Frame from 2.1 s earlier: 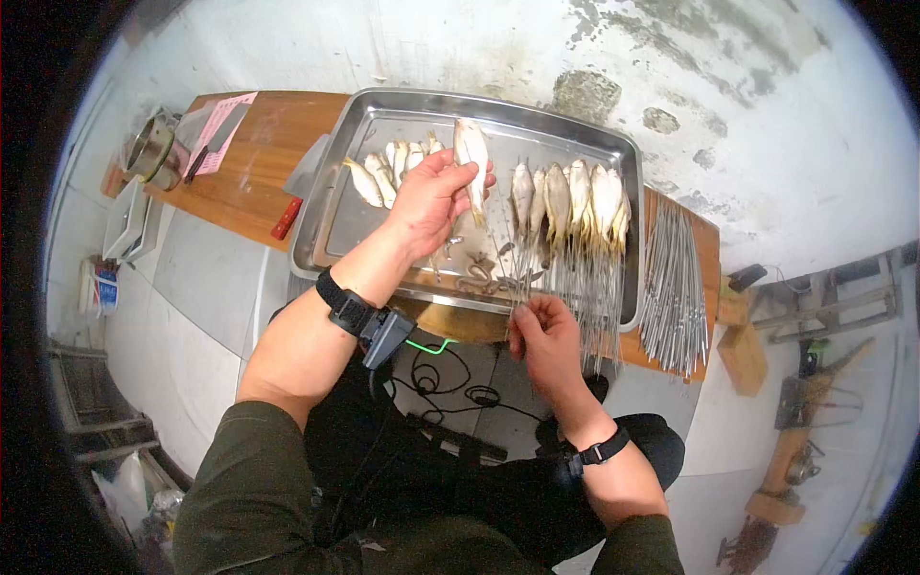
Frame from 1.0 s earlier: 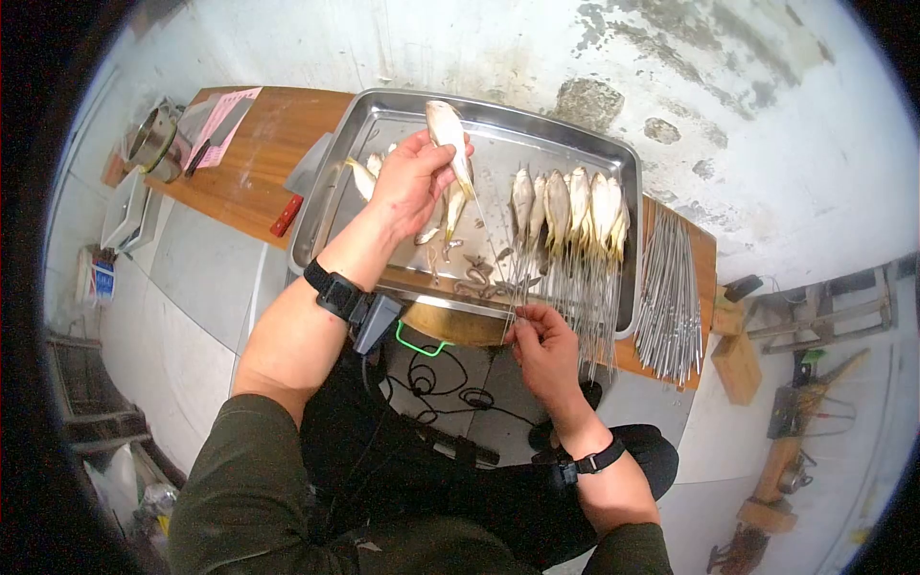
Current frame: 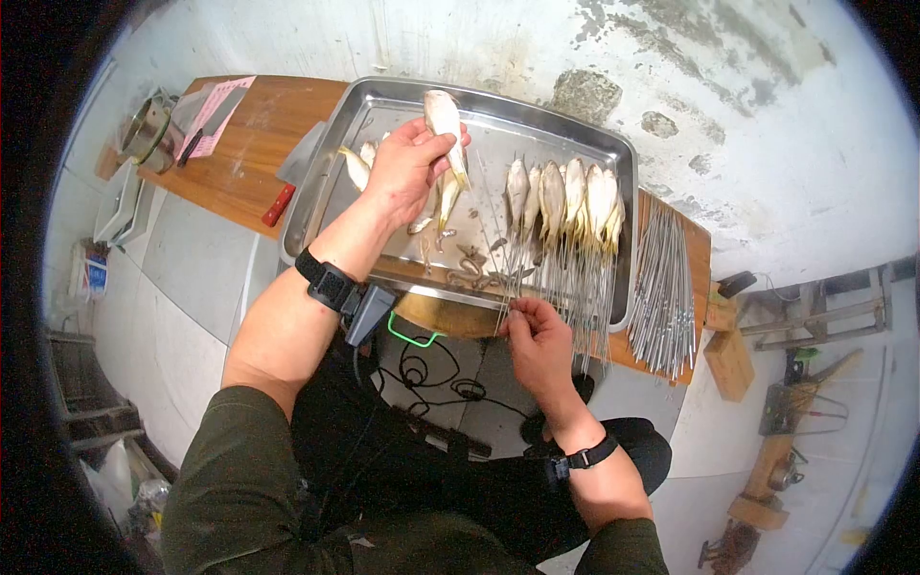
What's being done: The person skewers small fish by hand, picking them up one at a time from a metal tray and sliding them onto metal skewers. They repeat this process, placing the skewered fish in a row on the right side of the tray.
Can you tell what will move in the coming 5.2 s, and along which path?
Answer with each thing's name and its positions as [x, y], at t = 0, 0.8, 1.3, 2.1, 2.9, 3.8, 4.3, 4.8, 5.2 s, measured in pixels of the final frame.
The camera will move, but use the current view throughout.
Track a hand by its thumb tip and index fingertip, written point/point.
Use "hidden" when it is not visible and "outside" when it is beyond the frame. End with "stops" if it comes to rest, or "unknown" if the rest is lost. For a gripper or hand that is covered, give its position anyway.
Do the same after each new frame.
small pale fish: [446, 131] [450, 131] [456, 142] [451, 137] [457, 145] [456, 160] [455, 162] [464, 172] [474, 179]
left hand: [450, 138]/[451, 124] [459, 139]/[459, 125] [460, 145]/[464, 136] [448, 134]/[459, 129] [455, 138]/[467, 134] [436, 121]/[463, 126] [436, 120]/[461, 127] [448, 128]/[468, 136] [464, 137]/[480, 145]
right hand: [511, 315]/[509, 311] [512, 315]/[508, 310] [508, 307]/[508, 302] [505, 299]/[506, 292] [506, 289]/[505, 284] stops

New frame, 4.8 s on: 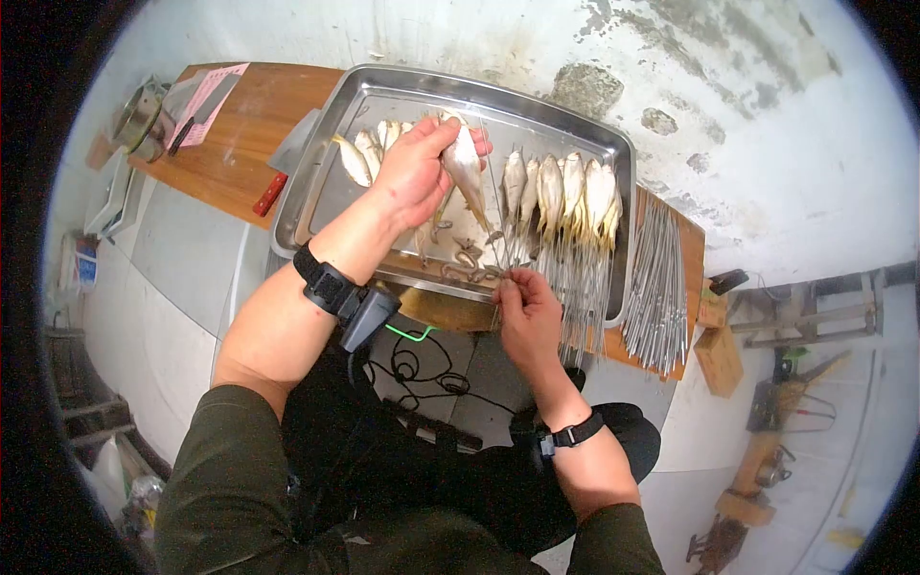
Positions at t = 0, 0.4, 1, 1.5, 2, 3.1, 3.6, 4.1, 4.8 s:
small pale fish: [464, 164] [475, 171] [471, 149] [445, 121] [445, 115] [448, 115] [448, 114] [451, 108] [455, 108]
pair of metal skewers: [497, 224] [503, 223] [499, 230] [480, 216] stops
left hand: [450, 118]/[470, 127] [466, 128]/[482, 136] [472, 157]/[484, 156] [448, 130]/[458, 125] [457, 136]/[461, 121] [463, 138]/[466, 123] [463, 137]/[465, 123] [469, 135]/[468, 121] [475, 135]/[472, 119]
right hand: [505, 283]/[504, 278] [502, 281]/[499, 275] [523, 275]/[523, 269] [510, 299]/[513, 275] [513, 301]/[514, 280] [514, 303]/[511, 284] [514, 303]/[512, 284] [508, 303]/[506, 288] [507, 305]/[497, 292]

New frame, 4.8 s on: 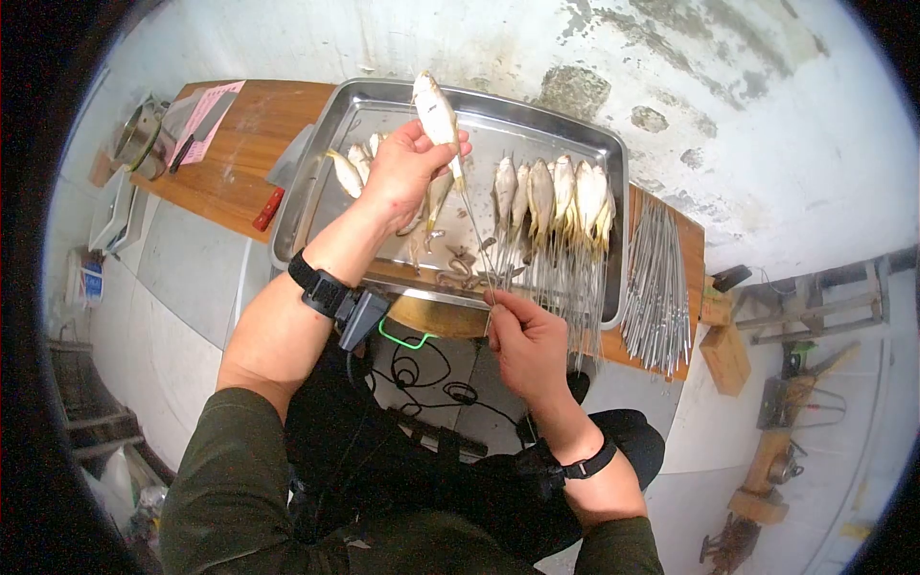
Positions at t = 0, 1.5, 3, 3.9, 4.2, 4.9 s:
left hand: [457, 143]/[455, 128] [453, 143]/[453, 128] [455, 142]/[458, 132] [455, 146]/[458, 143] [458, 152]/[467, 148] [447, 138]/[458, 139]
right hand: [496, 309]/[486, 297] [495, 301]/[483, 292] [499, 303]/[490, 293] [491, 298]/[492, 284] [490, 290]/[491, 278] [490, 284]/[491, 271]

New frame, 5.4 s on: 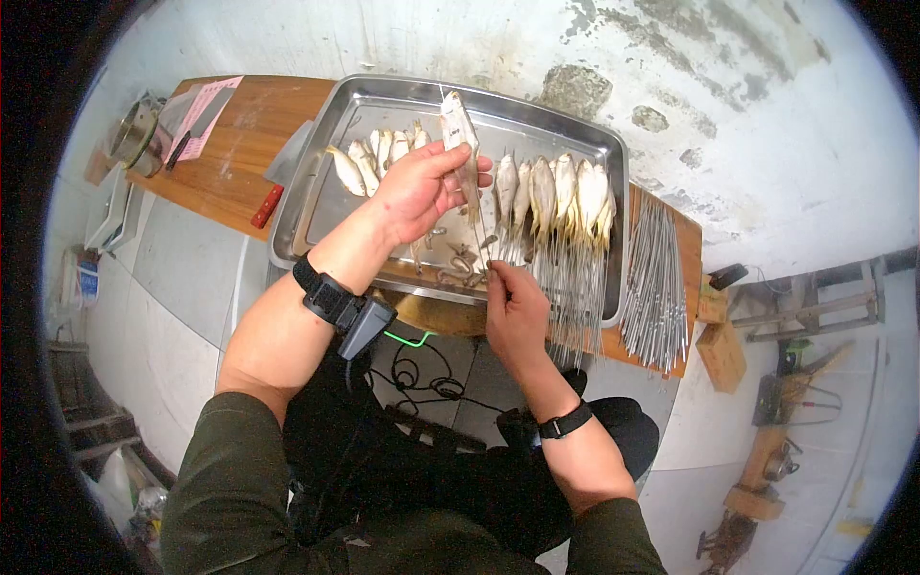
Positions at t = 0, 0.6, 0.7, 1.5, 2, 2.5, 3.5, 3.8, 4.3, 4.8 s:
small pale fish: [461, 144] [451, 147] [450, 147] [459, 160] [447, 159] [454, 166] [450, 170] [447, 169] [463, 184] [449, 168]
pair of metal skewers: [479, 223] [476, 225] [475, 226] [480, 228] [470, 233] [471, 235] [469, 238] [466, 241] [472, 246] [466, 240]
left hand: [463, 149]/[476, 151] [448, 133]/[465, 137] [448, 132]/[463, 136] [455, 141]/[472, 142] [437, 123]/[453, 127] [446, 131]/[462, 139] [437, 123]/[452, 127] [432, 122]/[448, 126] [455, 140]/[468, 144] [431, 123]/[447, 127]
right hand: [496, 279]/[496, 267] [495, 279]/[494, 270] [494, 280]/[493, 269] [497, 271]/[497, 262] [488, 283]/[490, 273] [481, 280]/[485, 271] [481, 281]/[485, 274] [480, 286]/[485, 277] [484, 272]/[486, 267] [469, 282]/[473, 276]

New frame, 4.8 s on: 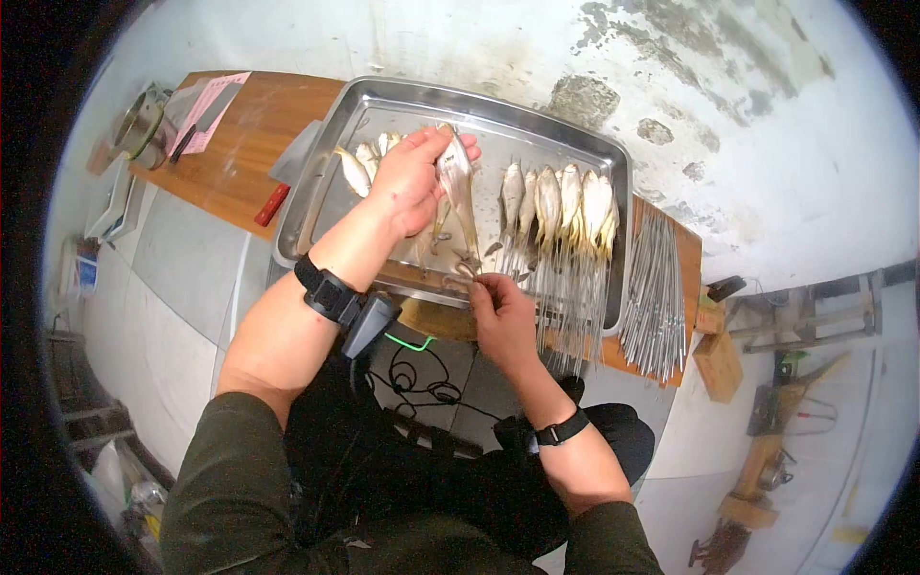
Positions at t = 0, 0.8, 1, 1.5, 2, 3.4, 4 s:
small pale fish: [456, 174] [515, 190] [528, 181] [528, 191] stops
pair of metal skewers: [471, 246] [525, 266] [537, 260] [536, 265] [521, 266] stops
small pale fish: [354, 171] [354, 171] [354, 171] [354, 171] [354, 171] [369, 185] [364, 184]
left hand: [443, 129]/[459, 133] [398, 133]/[400, 134] [388, 131]/[393, 134] [397, 134]/[403, 141] [378, 149]/[380, 156] [358, 181]/[361, 165] [349, 194]/[352, 180]
right hand: [475, 288]/[479, 282] [539, 291]/[535, 280] [547, 289]/[543, 278] [544, 290]/[545, 276] [655, 299]/[650, 303] [595, 321]/[596, 312] [603, 304]/[591, 304]

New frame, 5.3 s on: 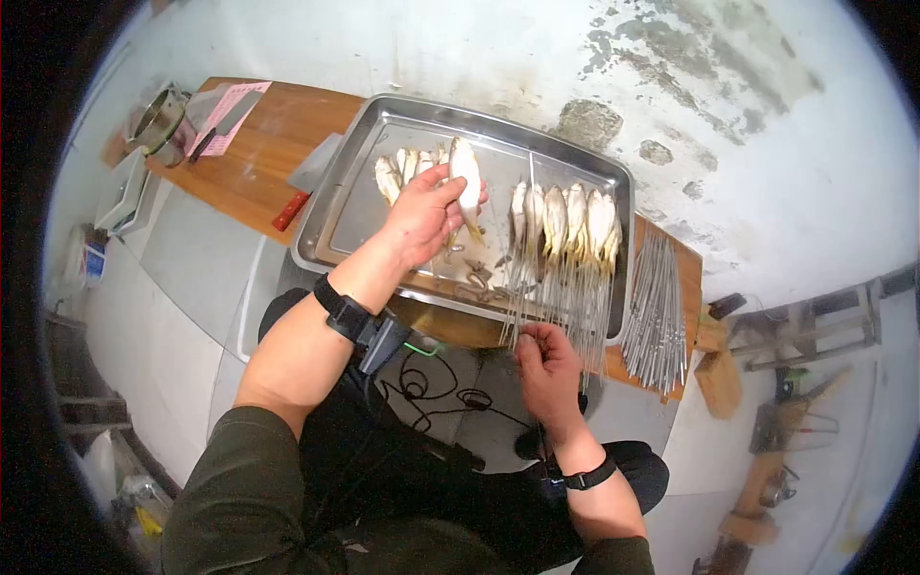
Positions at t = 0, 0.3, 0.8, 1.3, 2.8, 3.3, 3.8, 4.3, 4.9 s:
small pale fish: [464, 178] [464, 167] [462, 159] [466, 161] [472, 170] [469, 167] [470, 172] [470, 170] [475, 179]
pair of metal skewers: [530, 262] [510, 253] [508, 256] [509, 257] [509, 257] [507, 256] stops
left hand: [464, 181]/[473, 172] [466, 177]/[467, 160] [465, 170]/[463, 152] [469, 172]/[467, 155] [472, 169]/[480, 165] [469, 167]/[477, 163] [468, 171]/[477, 167] [467, 169]/[476, 165] [468, 171]/[483, 170]
right hand: [522, 339]/[521, 333] [514, 323]/[513, 317] [520, 329]/[518, 323] [521, 330]/[519, 322] [509, 327]/[510, 319] [509, 327]/[509, 320] [509, 321]/[512, 314] [505, 317]/[508, 308] [508, 310]/[509, 303]

